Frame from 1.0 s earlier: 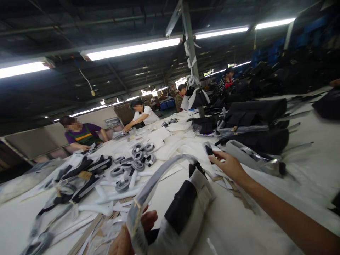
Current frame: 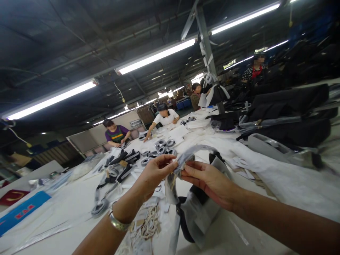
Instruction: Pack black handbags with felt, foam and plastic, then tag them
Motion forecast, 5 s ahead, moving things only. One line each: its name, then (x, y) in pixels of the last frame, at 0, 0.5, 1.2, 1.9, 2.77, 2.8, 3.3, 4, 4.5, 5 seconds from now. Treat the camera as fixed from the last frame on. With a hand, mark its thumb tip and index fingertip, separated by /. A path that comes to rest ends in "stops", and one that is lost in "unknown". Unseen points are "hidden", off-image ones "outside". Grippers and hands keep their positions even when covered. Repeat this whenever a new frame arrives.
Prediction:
black handbag wrapped in white felt: (199, 205) (203, 201) (195, 193) (193, 195) (193, 192) (193, 192) (194, 194) (195, 199) (196, 196) (194, 199)
coiled strap in plastic wrap: (181, 166) (189, 168) (180, 159) (181, 161) (181, 160) (182, 160) (181, 164) (183, 167) (183, 163) (183, 163)
brown and white cardboard strip: hidden hidden hidden (228, 170) (227, 186) (224, 182) (221, 211) (197, 172) (189, 166) (194, 174)
left hand: (180, 161)/(179, 158) (185, 165)/(187, 162) (177, 158)/(176, 156) (177, 160)/(177, 157) (176, 159)/(178, 158) (176, 159)/(178, 158) (176, 160)/(180, 161) (180, 161)/(182, 163) (184, 162)/(184, 160) (183, 164)/(186, 162)
right hand: (183, 166)/(180, 165) (201, 164)/(197, 164) (232, 170)/(234, 169) (224, 159)/(221, 162) (231, 186)/(226, 185) (228, 181)/(223, 179) (218, 218)/(215, 225) (204, 178)/(212, 190) (187, 167)/(188, 177) (185, 164)/(180, 170)

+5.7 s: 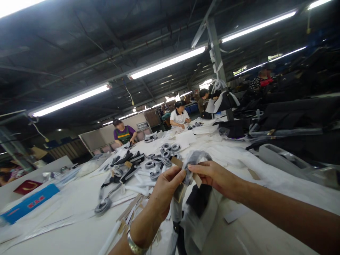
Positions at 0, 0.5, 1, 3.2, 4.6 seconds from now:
coiled strap in plastic wrap: (190, 170) (192, 165) (193, 164) hidden (198, 170)
brown and white cardboard strip: (194, 177) (188, 172) (188, 172) hidden (193, 176)
left hand: (187, 171)/(190, 175) (191, 172)/(190, 167) (186, 172)/(190, 170) unknown
right hand: (188, 168)/(190, 175) (191, 171)/(188, 172) (189, 168)/(193, 175) outside (196, 174)/(205, 184)

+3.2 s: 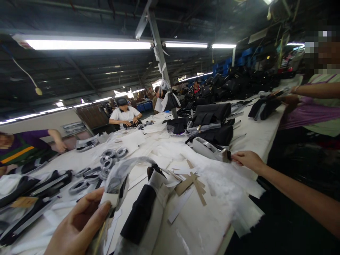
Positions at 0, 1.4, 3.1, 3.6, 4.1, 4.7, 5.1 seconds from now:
black handbag wrapped in white felt: hidden outside hidden (151, 235) stops
coiled strap in plastic wrap: hidden (124, 194) hidden (138, 186) (138, 186) hidden hidden
brown and white cardboard strip: hidden (121, 202) hidden (156, 167) hidden hidden hidden
right hand: (233, 153)/(235, 157) (128, 195)/(141, 202) unknown

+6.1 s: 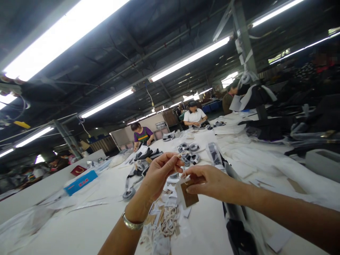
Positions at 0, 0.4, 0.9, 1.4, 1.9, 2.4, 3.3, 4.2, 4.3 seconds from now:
brown hang tag with string and plastic sleeve: (188, 193) (189, 196) (198, 178) (197, 185) (203, 189) (284, 217) (245, 207) (274, 229) (275, 230)
left hand: (178, 156)/(181, 157) (177, 155)/(178, 150) (182, 153)/(182, 148) (185, 151)/(182, 143) (190, 149)/(184, 140) (217, 182)/(215, 171) (234, 200)/(235, 201) (217, 213)/(221, 213) (223, 213)/(225, 210)
right hand: (190, 192)/(181, 180) (192, 194)/(180, 166) (200, 175)/(199, 175) (212, 168)/(203, 166) (208, 181)/(201, 161) (255, 191)/(264, 212) (234, 197)/(229, 204) (270, 223)/(265, 222) (269, 225)/(265, 221)

